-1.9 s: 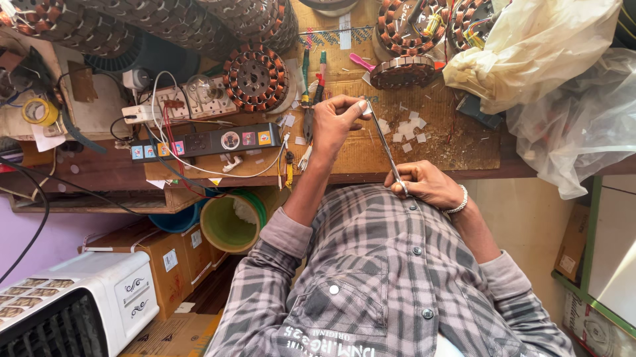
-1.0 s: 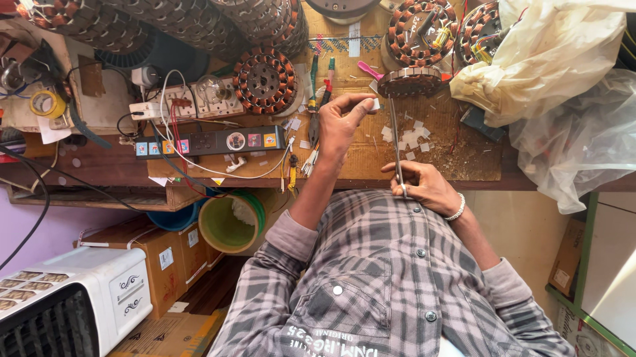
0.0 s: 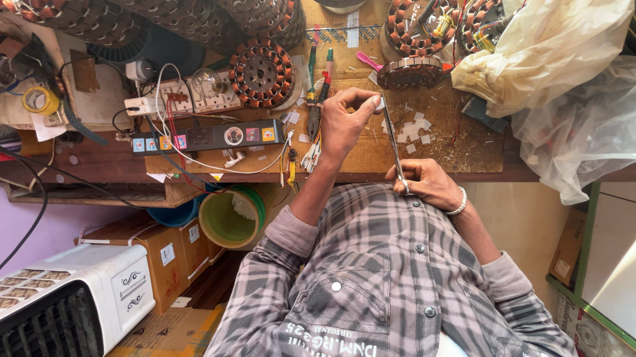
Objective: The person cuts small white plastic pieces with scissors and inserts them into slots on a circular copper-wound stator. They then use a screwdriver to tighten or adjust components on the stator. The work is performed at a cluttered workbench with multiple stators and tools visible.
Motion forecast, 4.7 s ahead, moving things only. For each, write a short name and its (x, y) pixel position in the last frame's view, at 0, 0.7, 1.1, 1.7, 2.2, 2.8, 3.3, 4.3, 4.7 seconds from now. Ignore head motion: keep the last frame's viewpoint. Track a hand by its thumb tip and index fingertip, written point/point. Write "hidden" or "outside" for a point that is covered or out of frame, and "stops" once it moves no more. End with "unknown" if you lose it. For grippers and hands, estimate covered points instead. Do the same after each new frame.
metal scissors: (395, 147) (429, 137) (450, 144) hidden hidden hidden hidden hidden hidden
small white plastic piece: (381, 103) (372, 91) (374, 100) (400, 127) (406, 124) (403, 122) (404, 124) (414, 120) (403, 133)
left hand: (376, 99)/(377, 99) (368, 94)/(369, 81) (368, 102)/(368, 97) (396, 129)/(396, 127) (400, 120)/(403, 120) (398, 124)/(401, 121) (400, 123)/(398, 124) (409, 122)/(408, 117) (397, 135)/(399, 132)
right hand: (395, 188)/(391, 182) (415, 169)/(410, 161) (437, 174)/(452, 162) (403, 129)/(403, 123) (413, 124)/(413, 119) (410, 126)/(411, 121) (410, 121)/(408, 117) (415, 120)/(421, 116) (408, 134)/(410, 127)

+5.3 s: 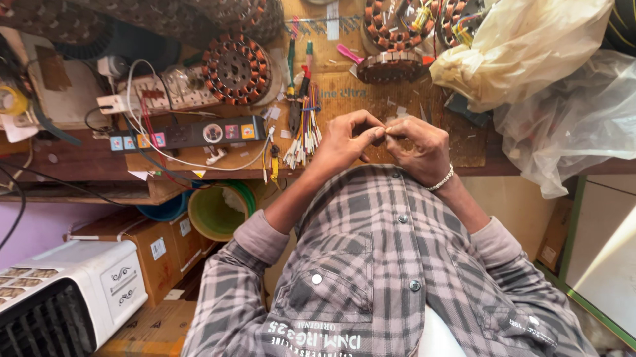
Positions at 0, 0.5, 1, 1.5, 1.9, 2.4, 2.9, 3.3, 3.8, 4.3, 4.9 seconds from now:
small white plastic piece: (385, 130) (386, 129) (380, 128) (387, 125) (388, 136) (391, 136) (401, 109) (403, 109) (404, 108) (410, 96) (392, 93)
left hand: (381, 130)/(383, 130) (383, 130)/(383, 131) (376, 127)/(374, 127) (383, 125)/(381, 123) (386, 148)/(387, 132) (386, 139)/(382, 131) (381, 98)/(382, 63) (369, 84)/(390, 59) (377, 70)/(402, 55) (377, 73)/(398, 59) (386, 77)/(380, 53)
right hand: (387, 138)/(390, 131) (389, 137)/(391, 129) (385, 131)/(383, 125) (388, 129)/(391, 122) (395, 134)/(395, 134) (395, 135)/(394, 135) (405, 114)/(406, 106) (407, 113)/(406, 112) (407, 112)/(406, 110) (412, 98)/(413, 95) (396, 95)/(399, 91)

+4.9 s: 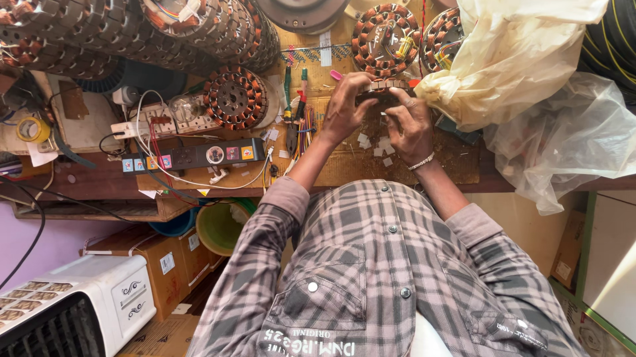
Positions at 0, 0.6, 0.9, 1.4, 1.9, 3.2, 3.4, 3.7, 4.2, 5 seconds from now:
small white plastic piece: (384, 114) (383, 119) (381, 119) (391, 94) (385, 93) (384, 96) (383, 96) (384, 96) (382, 102) (380, 111)
left hand: (378, 99)/(371, 78) (379, 106)/(384, 80) (377, 103)/(384, 81) (378, 97)/(383, 78) (378, 97)/(383, 78) (379, 101)/(377, 83) (380, 101)/(377, 85) (382, 102)/(378, 84) (385, 104)/(385, 87) (379, 116)/(370, 93)
right hand: (388, 116)/(390, 112) (384, 119)/(389, 115) (384, 118)/(387, 114) (394, 94)/(397, 92) (392, 98)/(389, 93) (392, 100)/(388, 95) (391, 103)/(385, 99) (391, 105)/(385, 99) (393, 112)/(382, 103) (379, 114)/(380, 94)

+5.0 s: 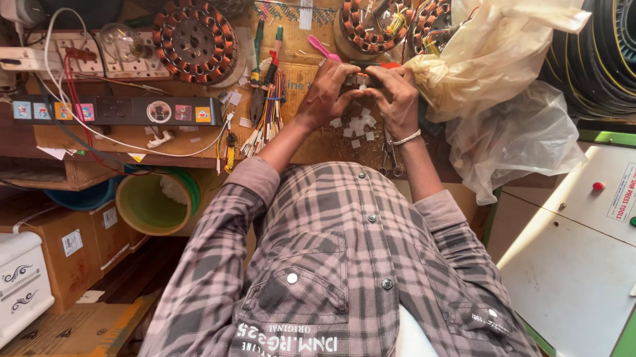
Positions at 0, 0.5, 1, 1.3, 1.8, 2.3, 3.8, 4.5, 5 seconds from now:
small white plastic piece: (363, 87) hidden hidden hidden hidden hidden (313, 128) (313, 133) (313, 136)
circular copper-wound stator: (360, 80) (360, 83) (360, 82) (359, 79) (367, 79) (367, 69) stops
left hand: (361, 93)/(357, 66) (362, 91)/(356, 72) (362, 90)/(356, 74) (360, 86)/(353, 73) (350, 87)/(363, 63) (352, 78)/(357, 52) (310, 162)/(308, 136) (311, 177)/(320, 163) (312, 141)/(313, 128)
right hand: (365, 89)/(370, 68) (363, 90)/(369, 70) (363, 88)/(368, 73) (362, 86)/(369, 71) (372, 88)/(380, 71) (374, 82)/(387, 59) (402, 174)/(401, 167) (390, 173)/(406, 157) (395, 183)/(415, 159)

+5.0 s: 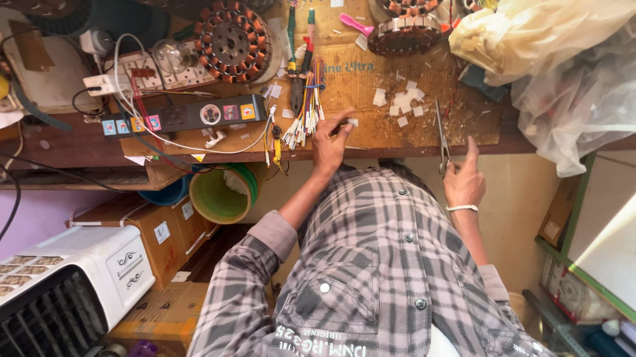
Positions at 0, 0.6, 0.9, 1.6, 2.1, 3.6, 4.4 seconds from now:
metal scissors: (442, 139) (451, 149) (434, 130) (397, 131) (392, 130) (399, 125) (396, 124)
small white plastic piece: (353, 122) (373, 104) (390, 97) (381, 83) (376, 86) (387, 82) (383, 81)
left hand: (352, 128)/(352, 113) (366, 102)/(371, 96) (386, 93)/(389, 91) (375, 78)/(377, 75) (371, 80)/(374, 80) (382, 78)/(383, 74) (377, 77)/(380, 71)
right hand: (450, 164)/(473, 136) (447, 181)/(447, 167) (417, 171)/(412, 154) (394, 172)/(387, 163) (394, 174)/(391, 170) (392, 176)/(386, 159) (394, 173)/(392, 165)

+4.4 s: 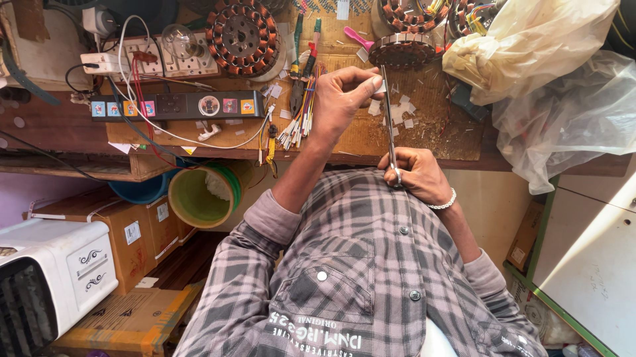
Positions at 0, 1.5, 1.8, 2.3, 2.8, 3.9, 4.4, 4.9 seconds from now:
small white plastic piece: (381, 86) (407, 112) (405, 112) (395, 101) (396, 100) (399, 99) (390, 118) (396, 116)
left hand: (377, 80)/(380, 76) (400, 113)/(401, 112) (399, 113)/(402, 111) (391, 102)/(387, 103) (389, 105)/(391, 100) (393, 100)/(391, 98) (385, 118)/(386, 117) (391, 120)/(393, 120)
right hand: (385, 175)/(383, 168) (409, 116)/(412, 111) (411, 118)/(413, 110) (401, 104)/(402, 96) (401, 101)/(402, 98) (399, 102)/(402, 94) (397, 122)/(396, 118) (401, 125)/(404, 117)

